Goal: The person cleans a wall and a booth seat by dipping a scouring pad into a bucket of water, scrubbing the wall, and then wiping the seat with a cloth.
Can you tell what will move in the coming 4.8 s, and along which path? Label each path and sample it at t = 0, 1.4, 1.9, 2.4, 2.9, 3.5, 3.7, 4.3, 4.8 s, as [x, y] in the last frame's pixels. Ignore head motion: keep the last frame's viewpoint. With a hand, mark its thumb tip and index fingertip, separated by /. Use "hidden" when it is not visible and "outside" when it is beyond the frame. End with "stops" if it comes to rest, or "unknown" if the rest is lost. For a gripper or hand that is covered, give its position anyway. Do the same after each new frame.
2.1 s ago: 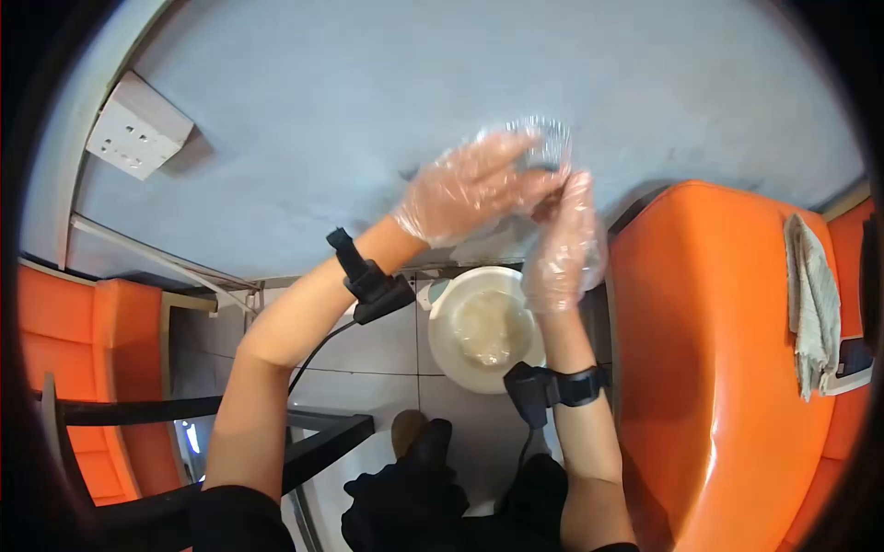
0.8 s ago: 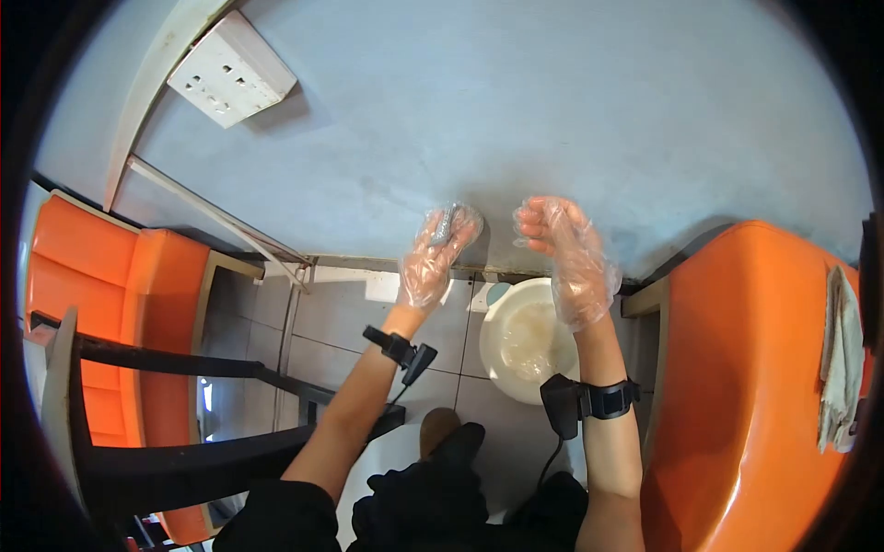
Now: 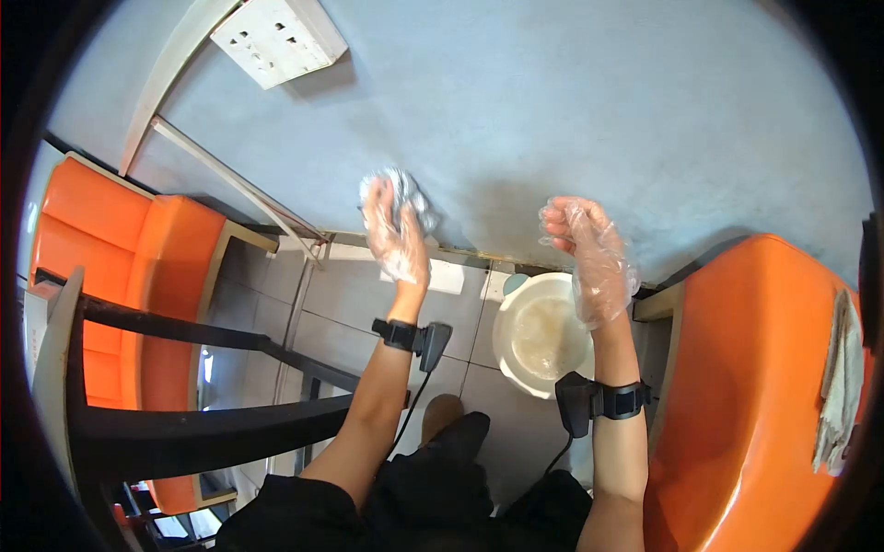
silver mesh scouring pad: [405, 197] [439, 220] [532, 259] [546, 336] [555, 340] [553, 342] [563, 294] [543, 223] [543, 180]
left hand: [406, 209]/[376, 182] [448, 236]/[450, 220] [518, 286]/[537, 272] [552, 334]/[556, 313] [555, 342]/[558, 314] [552, 344]/[557, 316] [555, 300]/[567, 272] [518, 231]/[552, 235] [518, 191]/[558, 200]
right hand: [575, 204]/[555, 204] [531, 218]/[523, 218] [605, 239]/[597, 241] [599, 300]/[594, 303] [572, 303]/[561, 304] [583, 299]/[563, 307] [588, 291]/[570, 292] [609, 245]/[588, 239] [598, 234]/[572, 234]

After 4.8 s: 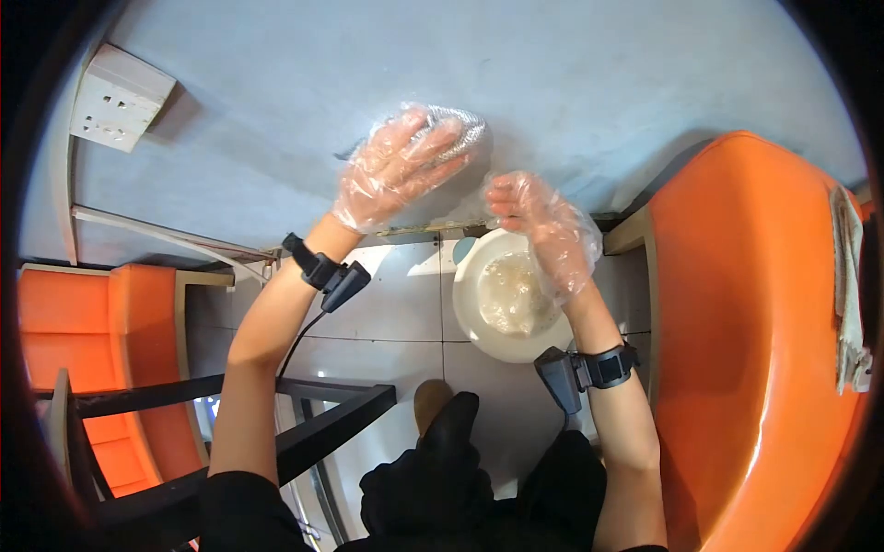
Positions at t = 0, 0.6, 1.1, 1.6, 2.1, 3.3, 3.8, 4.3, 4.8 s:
silver mesh scouring pad: [445, 132] [430, 202] [438, 220] [410, 21] [476, 183] hidden hidden hidden hidden
left hand: [421, 154]/[465, 150] [413, 229]/[442, 214] [433, 239]/[459, 219] [422, 48]/[482, 17] [467, 210]/[498, 193] outside unknown
right hand: [524, 177]/[496, 184] [507, 282]/[511, 275] [506, 271]/[511, 270] [503, 208]/[494, 198] [519, 214]/[520, 202] [633, 146]/[595, 130] [619, 170]/[580, 152] [617, 168]/[578, 157] [548, 184]/[514, 181]

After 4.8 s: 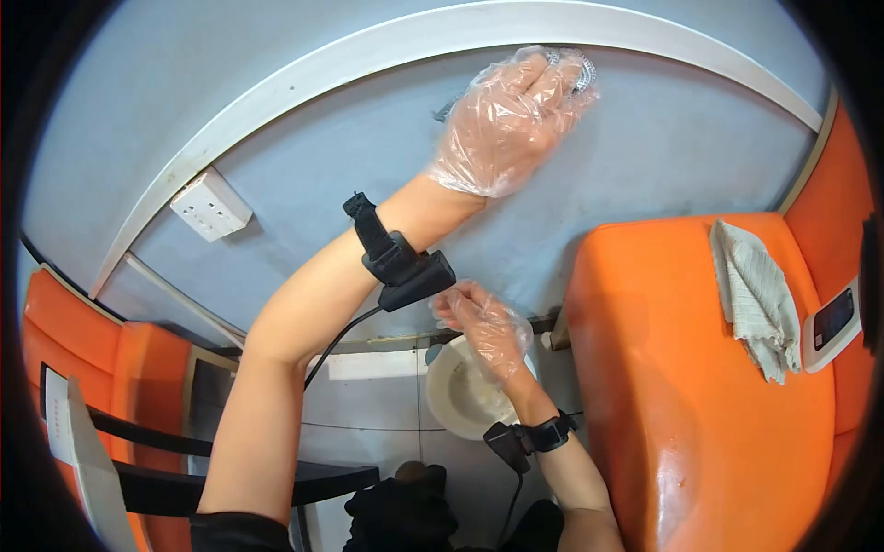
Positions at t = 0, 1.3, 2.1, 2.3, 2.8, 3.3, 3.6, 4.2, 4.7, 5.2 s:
silver mesh scouring pad: [559, 77] [476, 209] [484, 272] [474, 296] [532, 257] [511, 276] [511, 210] [503, 261] [441, 314] [469, 321]
left hand: [547, 122]/[591, 98] [450, 228]/[496, 222] [474, 295]/[493, 282] [471, 314]/[478, 280] [444, 333]/[438, 301] [436, 333]/[437, 307] [442, 331]/[443, 308] [443, 332]/[445, 311] [441, 325]/[437, 307] [460, 336]/[449, 308]
right hand: [452, 293]/[438, 293] [482, 283]/[469, 282] [506, 294]/[498, 291] [484, 295]/[493, 282] [532, 246]/[566, 230] [505, 279]/[515, 256] [505, 206]/[523, 191] [497, 260]/[508, 246] [444, 314]/[456, 291] [476, 308]/[485, 300]

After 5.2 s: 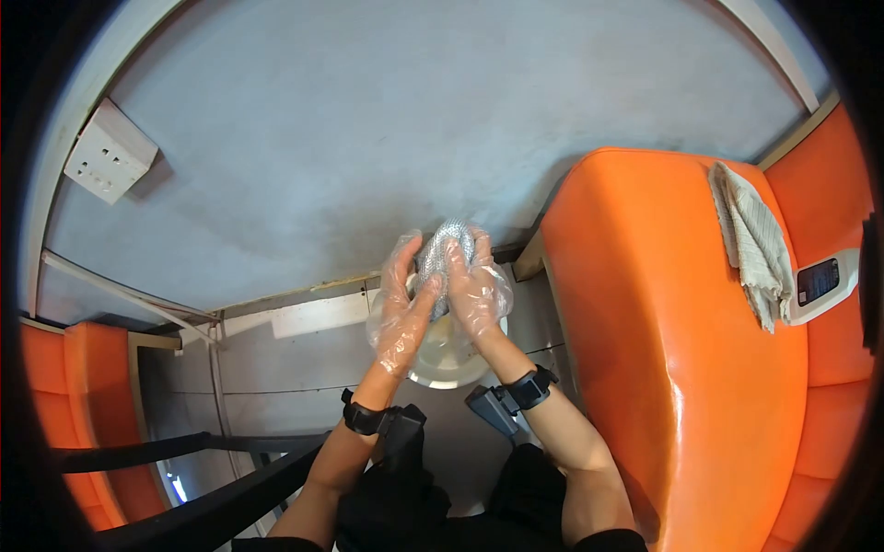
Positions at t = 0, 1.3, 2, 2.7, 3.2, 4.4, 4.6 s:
silver mesh scouring pad: [445, 257] [423, 80] [499, 102] [530, 135] [537, 137] [519, 182] [492, 119]
left hand: [437, 277]/[418, 242] [420, 119]/[467, 105] [489, 137]/[538, 125] [527, 167]/[565, 152] [533, 165]/[568, 150] [449, 215]/[460, 195] [424, 212]/[432, 191]
right hand: [454, 241]/[459, 230] [511, 225]/[489, 224] [502, 227]/[485, 224] [516, 221]/[499, 220] [513, 222]/[499, 219] [524, 172]/[553, 160] [486, 109]/[515, 103]

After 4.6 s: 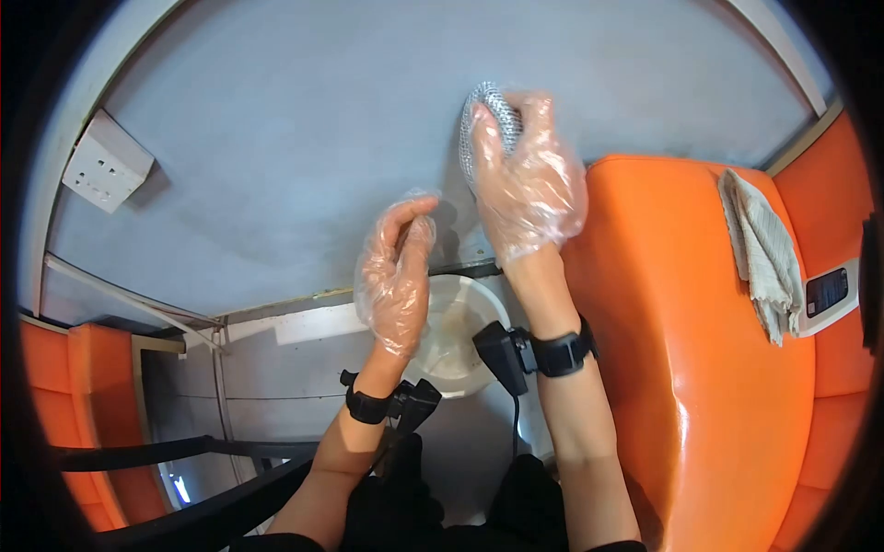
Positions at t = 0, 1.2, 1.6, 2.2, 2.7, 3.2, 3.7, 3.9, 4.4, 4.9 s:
silver mesh scouring pad: [490, 127] [486, 147] [504, 66] [486, 184] [490, 168] [675, 123] [674, 167] [710, 169] [675, 180] [692, 175]
left hand: [421, 224]/[429, 203] [412, 229]/[420, 205] [407, 229]/[417, 206] [414, 224]/[416, 192] [510, 187]/[477, 111] [667, 135]/[683, 97] [663, 180]/[689, 162] [698, 176]/[724, 170] [669, 183]/[684, 168] [702, 180]/[672, 132]
right hand: [483, 116]/[514, 110] [484, 131]/[507, 138] [506, 26]/[532, 40] [481, 154]/[507, 158] [532, 124]/[504, 142] [738, 240]/[700, 262] [772, 240]/[758, 247] [775, 236]/[762, 237] [784, 232]/[776, 236] [785, 230]/[747, 202]

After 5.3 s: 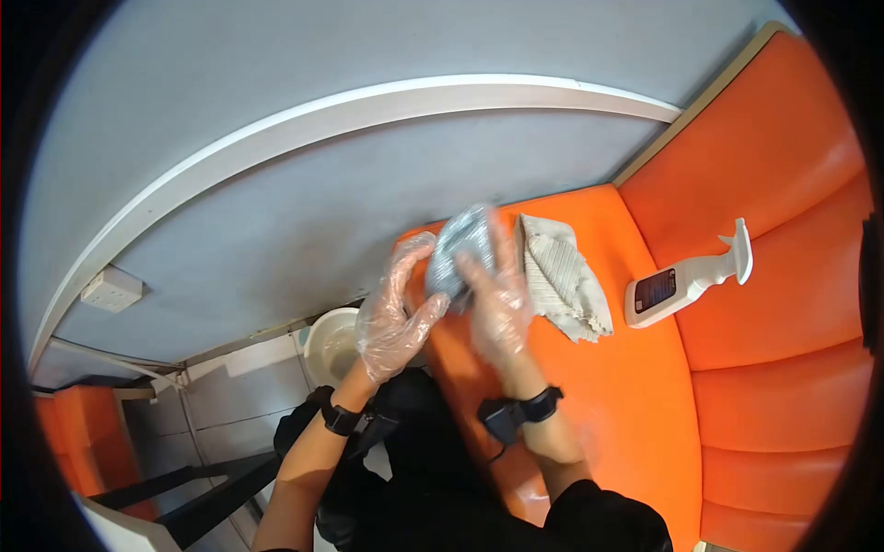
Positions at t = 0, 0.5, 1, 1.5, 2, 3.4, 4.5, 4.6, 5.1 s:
silver mesh scouring pad: [463, 254] [604, 193] [555, 169] [572, 202] [598, 209] [525, 206] [399, 247] [417, 246] [437, 232]
pale grey ribbed cloth: [562, 279] [562, 279] [562, 277] [566, 353] stops
left hand: [441, 298]/[428, 249] [398, 288]/[391, 254] [552, 297]/[551, 244] [460, 303]/[464, 273] [376, 274]/[378, 257] [392, 292]/[391, 266] [396, 290]/[402, 270] stops
right hand: [464, 255]/[489, 216] [600, 196]/[605, 179] [557, 182]/[546, 161] [566, 211]/[565, 195] [599, 212]/[589, 198] [529, 217]/[516, 199] [420, 250]/[395, 239] [437, 247]/[409, 237] [456, 239]/[431, 224]

